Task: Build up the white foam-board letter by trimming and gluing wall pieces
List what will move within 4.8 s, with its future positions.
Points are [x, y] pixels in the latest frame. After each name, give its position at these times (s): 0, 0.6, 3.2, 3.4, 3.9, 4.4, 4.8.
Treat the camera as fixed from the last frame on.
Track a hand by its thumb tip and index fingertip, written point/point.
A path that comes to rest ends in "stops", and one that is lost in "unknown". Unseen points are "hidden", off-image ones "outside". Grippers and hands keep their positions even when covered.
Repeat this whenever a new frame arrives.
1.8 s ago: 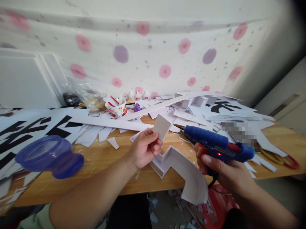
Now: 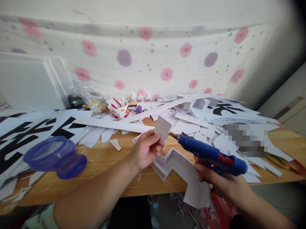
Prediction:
blue hot glue gun: [210, 155] [211, 155] outside outside [301, 162] hidden hidden
small rectangular white foam-board piece: [163, 128] [163, 128] [174, 145] [178, 152] [168, 155] [161, 147] [162, 148]
left hand: [163, 135]/[159, 139] [162, 136]/[159, 139] [167, 145]/[161, 150] [173, 155]/[164, 156] [174, 158]/[170, 161] [167, 147]/[169, 146] [167, 147]/[170, 147]
right hand: [195, 167]/[196, 164] [196, 167]/[197, 167] outside [276, 136]/[267, 128] [186, 160]/[173, 147] [180, 161]/[174, 165] [176, 162]/[177, 168]

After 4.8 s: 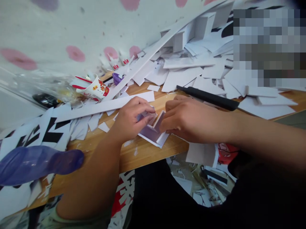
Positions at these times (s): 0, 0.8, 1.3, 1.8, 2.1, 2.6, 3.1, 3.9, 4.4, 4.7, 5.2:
left hand: [152, 115]/[156, 113] [152, 114]/[155, 114] [152, 114]/[156, 113] [152, 115]/[155, 113] [155, 126]/[150, 123] [160, 146]/[152, 143] [160, 143]/[152, 142] [163, 145]/[152, 135] [160, 144]/[152, 138] stops
right hand: [166, 129]/[169, 135] [163, 128]/[167, 135] [166, 128]/[167, 137] [167, 128]/[165, 136] [166, 128]/[164, 137] [164, 130]/[162, 138] [164, 129]/[164, 136] [164, 127]/[161, 136] [164, 128]/[161, 138] stops

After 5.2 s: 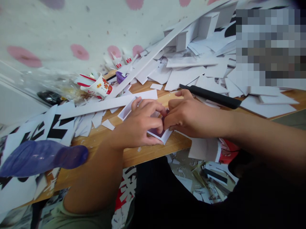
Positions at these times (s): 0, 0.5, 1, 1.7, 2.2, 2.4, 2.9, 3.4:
left hand: [163, 138]/[157, 135] [163, 138]/[157, 135] [163, 139]/[157, 135] [129, 127]/[127, 103] [163, 146]/[175, 111] [163, 144]/[173, 111] [163, 142]/[171, 111] [164, 144]/[173, 115]
right hand: [169, 123]/[167, 134] [169, 125]/[166, 134] [169, 124]/[167, 135] [169, 126]/[166, 134] [169, 126]/[169, 134] [170, 126]/[170, 135] [169, 128]/[167, 135] [193, 112]/[188, 113]

